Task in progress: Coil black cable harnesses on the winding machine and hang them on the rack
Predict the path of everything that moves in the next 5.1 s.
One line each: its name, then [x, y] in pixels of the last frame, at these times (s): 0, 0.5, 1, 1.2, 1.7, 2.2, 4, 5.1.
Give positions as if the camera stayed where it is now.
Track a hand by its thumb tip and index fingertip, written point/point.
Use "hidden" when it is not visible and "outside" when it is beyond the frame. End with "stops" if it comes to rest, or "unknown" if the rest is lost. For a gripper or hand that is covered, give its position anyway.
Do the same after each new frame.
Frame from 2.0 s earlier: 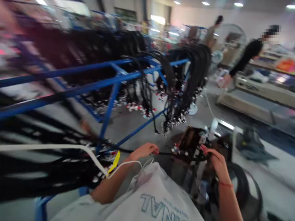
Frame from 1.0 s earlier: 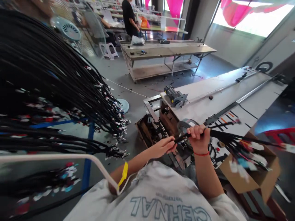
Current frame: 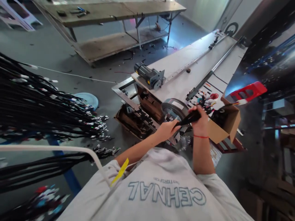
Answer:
black cable harness with connectors: [188, 120] [160, 139] [167, 113] [166, 113] [165, 117] [164, 120] [174, 104] [157, 129]
dark metal sliding clamp with lever: [199, 87] [199, 87] [199, 87] [199, 87] [199, 87] [199, 87] [192, 95] [193, 94]
left hand: [179, 127]/[178, 128] [150, 151]/[144, 154] [162, 119]/[163, 119] [163, 115]/[163, 118] [163, 119]/[163, 122] [163, 125]/[163, 126] [170, 118]/[168, 114] [154, 138]/[154, 138]
right hand: [196, 105]/[197, 108] [164, 133]/[170, 137] unknown

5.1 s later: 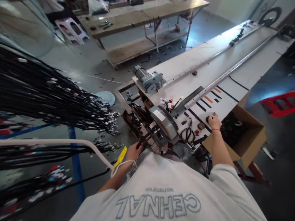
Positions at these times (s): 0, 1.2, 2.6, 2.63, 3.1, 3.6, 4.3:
black cable harness with connectors: [148, 135] [153, 130] [149, 135] [148, 135] [148, 134] [149, 132] [154, 131]
left hand: [142, 144]/[143, 145] [148, 134]/[143, 142] [139, 145]/[137, 148] [138, 145]/[137, 148] [142, 142]/[140, 146] [144, 139]/[143, 145] [149, 137]/[147, 143]
right hand: [211, 117]/[215, 114] [200, 130]/[208, 137] stops

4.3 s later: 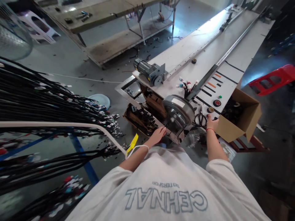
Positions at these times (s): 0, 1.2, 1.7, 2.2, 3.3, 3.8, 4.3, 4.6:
black cable harness with connectors: [170, 121] hidden [186, 97] hidden [169, 123] [169, 119] [166, 123] [164, 126]
dark metal sliding clamp with lever: [202, 82] [218, 74] [209, 76] [214, 75] stops
right hand: [209, 114]/[214, 118] [196, 87]/[195, 91] [193, 78]/[194, 76] [204, 102]/[208, 98] [208, 114]/[216, 118] stops

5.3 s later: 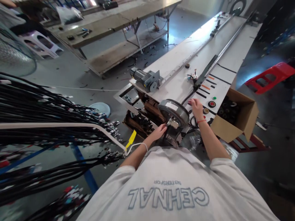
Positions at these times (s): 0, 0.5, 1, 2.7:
black cable harness with connectors: [183, 102] [180, 103] [163, 130] [167, 126]
left hand: [167, 128]/[167, 127] [161, 122]/[161, 121] [157, 140]/[159, 141] [166, 124]/[166, 128]

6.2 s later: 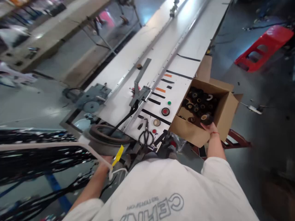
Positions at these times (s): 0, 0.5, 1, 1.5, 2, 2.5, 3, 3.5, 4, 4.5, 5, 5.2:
black tape roll: [207, 119] [212, 118] [166, 124] [45, 179] [18, 190] outside outside outside outside outside [11, 198] [53, 178]
right hand: [205, 118]/[201, 117] [210, 111]/[209, 110] [156, 123]/[160, 122] [54, 178]/[67, 172] [9, 208]/[6, 196] outside outside outside outside outside [20, 204]/[34, 200] [58, 187]/[67, 187]

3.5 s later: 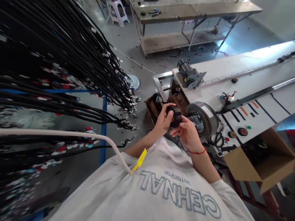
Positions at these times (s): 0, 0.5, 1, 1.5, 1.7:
black tape roll: [174, 116] [175, 117] [176, 118] [180, 121] [179, 123]
left hand: [174, 111]/[174, 106] [176, 114]/[175, 106] [176, 116]/[176, 107] [183, 127]/[179, 114] [182, 125]/[178, 119]
right hand: [178, 123]/[175, 120] [181, 122]/[176, 121] [182, 126]/[177, 122] [185, 129]/[185, 132] [187, 133]/[187, 136]

